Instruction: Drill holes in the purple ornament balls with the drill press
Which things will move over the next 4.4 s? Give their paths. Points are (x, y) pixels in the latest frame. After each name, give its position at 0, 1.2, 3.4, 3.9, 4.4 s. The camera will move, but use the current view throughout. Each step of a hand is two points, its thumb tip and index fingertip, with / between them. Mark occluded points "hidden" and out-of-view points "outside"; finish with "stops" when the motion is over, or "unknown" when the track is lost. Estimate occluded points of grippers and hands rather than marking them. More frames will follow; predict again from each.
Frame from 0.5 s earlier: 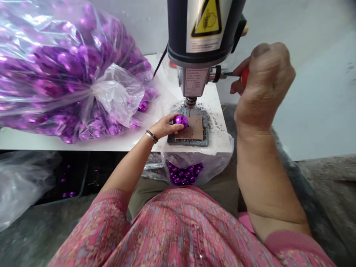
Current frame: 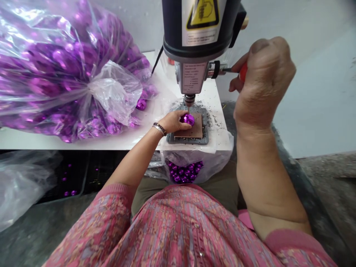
drill press feed lever with red knob: (238, 70) (230, 85) hidden hidden hidden
purple ornament ball: hidden hidden (179, 120) (184, 118) (188, 119)
left hand: (189, 126)/(190, 117) (192, 127)/(189, 121) (180, 124)/(179, 115) (183, 125)/(184, 116) (190, 128)/(191, 114)
right hand: (257, 42)/(248, 65) (234, 89)/(229, 95) unknown

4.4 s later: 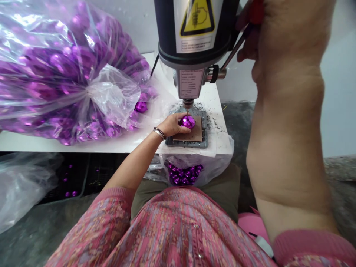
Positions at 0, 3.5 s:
purple ornament ball: (141, 107) (188, 123)

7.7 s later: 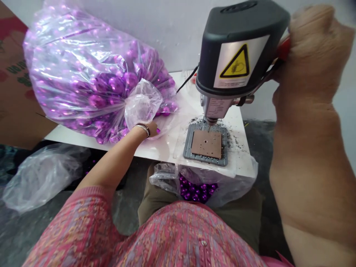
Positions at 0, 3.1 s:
drill press feed lever with red knob: (270, 71) (269, 89)
left hand: (161, 130)/(159, 128) (210, 145)/(209, 136)
right hand: (302, 8)/(281, 38) (281, 54)/(299, 73)

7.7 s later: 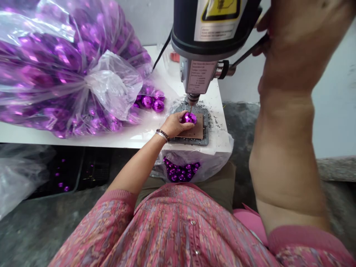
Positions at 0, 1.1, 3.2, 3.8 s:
drill press feed lever with red knob: (253, 50) (233, 87) hidden (237, 84)
purple ornament ball: (159, 106) (159, 106) (190, 120) (190, 121)
right hand: outside/(280, 14) (249, 95)/(238, 99) unknown

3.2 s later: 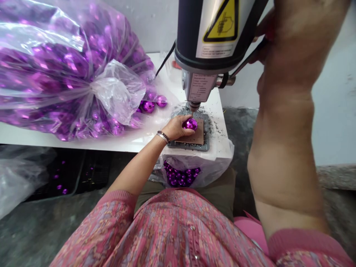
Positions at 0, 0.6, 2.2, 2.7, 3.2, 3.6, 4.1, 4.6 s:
drill press feed lever with red knob: hidden (236, 93) (252, 54) (247, 67) (242, 81) (238, 93) (232, 97) (257, 52)
purple ornament ball: hidden hidden (179, 121) (187, 123) (191, 125) (191, 125) (191, 125) (193, 136)
left hand: (192, 131)/(193, 119) (192, 131)/(192, 122) (179, 121)/(180, 116) (189, 129)/(185, 118) (190, 133)/(192, 121) (191, 133)/(192, 120) (190, 133)/(191, 119) (183, 138)/(184, 124)

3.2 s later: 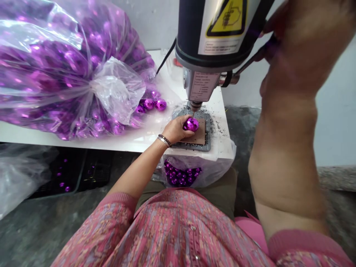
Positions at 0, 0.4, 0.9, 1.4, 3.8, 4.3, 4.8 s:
drill press feed lever with red knob: (247, 79) (243, 92) (235, 96) (264, 48) hidden hidden (259, 55)
purple ornament ball: (192, 125) (192, 125) (192, 125) (194, 136) hidden hidden hidden
purple ornament ball: (161, 105) (161, 105) (161, 105) (161, 105) (187, 122) (189, 122) (191, 125)
left hand: (191, 132)/(193, 121) (192, 133)/(193, 119) (191, 133)/(193, 118) (184, 137)/(185, 124) (192, 127)/(190, 123) (192, 128)/(190, 120) (193, 133)/(193, 117)

